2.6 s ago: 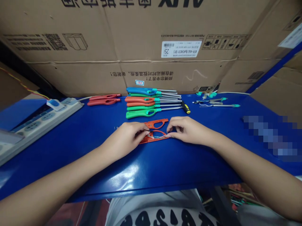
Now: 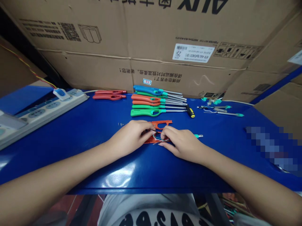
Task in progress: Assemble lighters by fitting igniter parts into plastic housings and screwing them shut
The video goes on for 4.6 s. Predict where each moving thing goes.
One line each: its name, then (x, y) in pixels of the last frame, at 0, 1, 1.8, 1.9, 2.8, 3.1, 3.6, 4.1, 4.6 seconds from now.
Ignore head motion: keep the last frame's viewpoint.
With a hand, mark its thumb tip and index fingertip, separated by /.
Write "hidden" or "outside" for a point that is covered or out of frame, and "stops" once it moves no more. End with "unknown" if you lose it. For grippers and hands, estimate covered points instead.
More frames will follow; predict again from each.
left hand: (154, 132)/(156, 133) (152, 133)/(154, 134) (149, 134)/(153, 136) (150, 134)/(154, 136) (151, 136)/(152, 140) (150, 139)/(151, 142) (148, 144)/(153, 140) (151, 139)/(158, 143) (155, 139)/(161, 141)
right hand: (161, 144)/(163, 140) (162, 142)/(162, 141) (164, 136)/(164, 135) (164, 137)/(164, 136) (164, 137)/(165, 138) (164, 137)/(165, 139) (164, 137)/(165, 139) (160, 146)/(163, 143) (164, 143)/(165, 144)

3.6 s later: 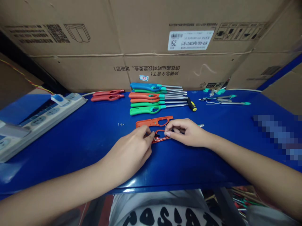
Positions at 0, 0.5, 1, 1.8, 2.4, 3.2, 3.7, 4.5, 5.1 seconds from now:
metal nozzle tube with teal tip and wires: (201, 126) (199, 126) (201, 128) (202, 128) (202, 128) (203, 129) (203, 129) (204, 129) (205, 131)
left hand: (149, 143)/(154, 138) (153, 137)/(160, 140) (157, 137)/(163, 138) (159, 134)/(162, 132) (159, 135)/(162, 130) (160, 132)/(163, 134) (160, 134)/(163, 135) (159, 139)/(161, 140) (156, 142)/(164, 133)
right hand: (165, 134)/(167, 136) (162, 143)/(165, 140) (166, 140)/(167, 142) (162, 136)/(165, 138) (166, 136)/(165, 138) (163, 134)/(165, 138) (164, 135)/(167, 136) (165, 134)/(163, 135) (168, 134)/(165, 137)

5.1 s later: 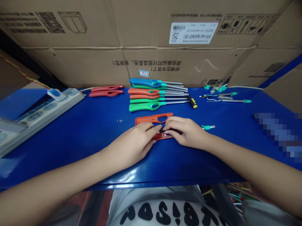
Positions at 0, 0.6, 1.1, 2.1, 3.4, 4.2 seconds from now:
metal nozzle tube with teal tip and wires: (205, 127) (207, 127) (207, 127) (207, 124) (178, 130) (182, 129)
left hand: (156, 139)/(163, 129) (158, 139)/(164, 134) (157, 139)/(163, 135) (157, 141)/(160, 136) (155, 142)/(165, 136) (155, 141)/(165, 137)
right hand: (167, 131)/(165, 134) (167, 132)/(166, 134) (166, 133)/(169, 134) (172, 141)/(166, 139) (172, 126)/(175, 126) (178, 133)/(173, 133)

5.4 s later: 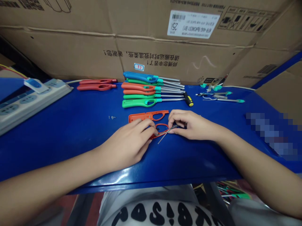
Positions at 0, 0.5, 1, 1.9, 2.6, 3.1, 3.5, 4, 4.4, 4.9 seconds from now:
right hand: (170, 132)/(171, 130) (169, 132)/(171, 129) (169, 133)/(170, 131) (169, 132)/(171, 131) (169, 132)/(169, 131) (166, 118)/(175, 125) (168, 134)/(167, 134) (167, 130)/(168, 130) stops

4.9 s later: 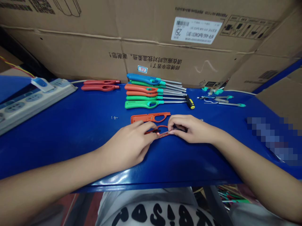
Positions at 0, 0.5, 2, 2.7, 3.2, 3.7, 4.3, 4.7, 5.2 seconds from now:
metal nozzle tube with teal tip and wires: (180, 128) (179, 128) hidden hidden (194, 135) stops
left hand: (150, 139)/(161, 137) (149, 143)/(159, 138) (151, 147)/(155, 141) (152, 146)/(158, 140) (152, 142)/(163, 135) (151, 139)/(161, 136) (154, 139)/(161, 138) (158, 142)/(165, 138) (161, 142)/(163, 138)
right hand: (170, 133)/(170, 133) (170, 133)/(169, 134) (173, 141)/(164, 140) (171, 142)/(166, 141) (214, 99)/(211, 97) (208, 94)/(207, 88) (203, 89)/(205, 90) (202, 99)/(204, 100) (186, 111)/(180, 111)

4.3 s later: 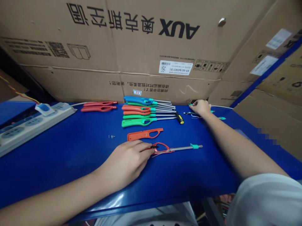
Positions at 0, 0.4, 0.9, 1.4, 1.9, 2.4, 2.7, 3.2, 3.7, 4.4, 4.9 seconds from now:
orange lighter housing half with igniter: (155, 149) (156, 150) (155, 151) (155, 151) (153, 151) (152, 152) (150, 152) (147, 154) (147, 155) stops
small teal plastic trigger: hidden hidden (171, 133) (171, 133) (171, 135) (167, 137) (160, 148) (155, 149) (155, 152) stops
left hand: (149, 155)/(156, 153) (153, 157)/(159, 153) (156, 157)/(158, 154) (152, 150)/(156, 145) (155, 158)/(156, 147) (150, 156)/(157, 146) (150, 156)/(155, 148) (148, 158)/(152, 151) stops
right hand: (190, 106)/(192, 107) (189, 115)/(190, 116) (176, 127)/(171, 127) (172, 129)/(168, 129) (170, 134)/(171, 134) (170, 140)/(172, 140) (167, 151)/(165, 153) (162, 150)/(162, 153) (166, 154)/(164, 157) (164, 153)/(165, 156) (166, 154)/(163, 157)

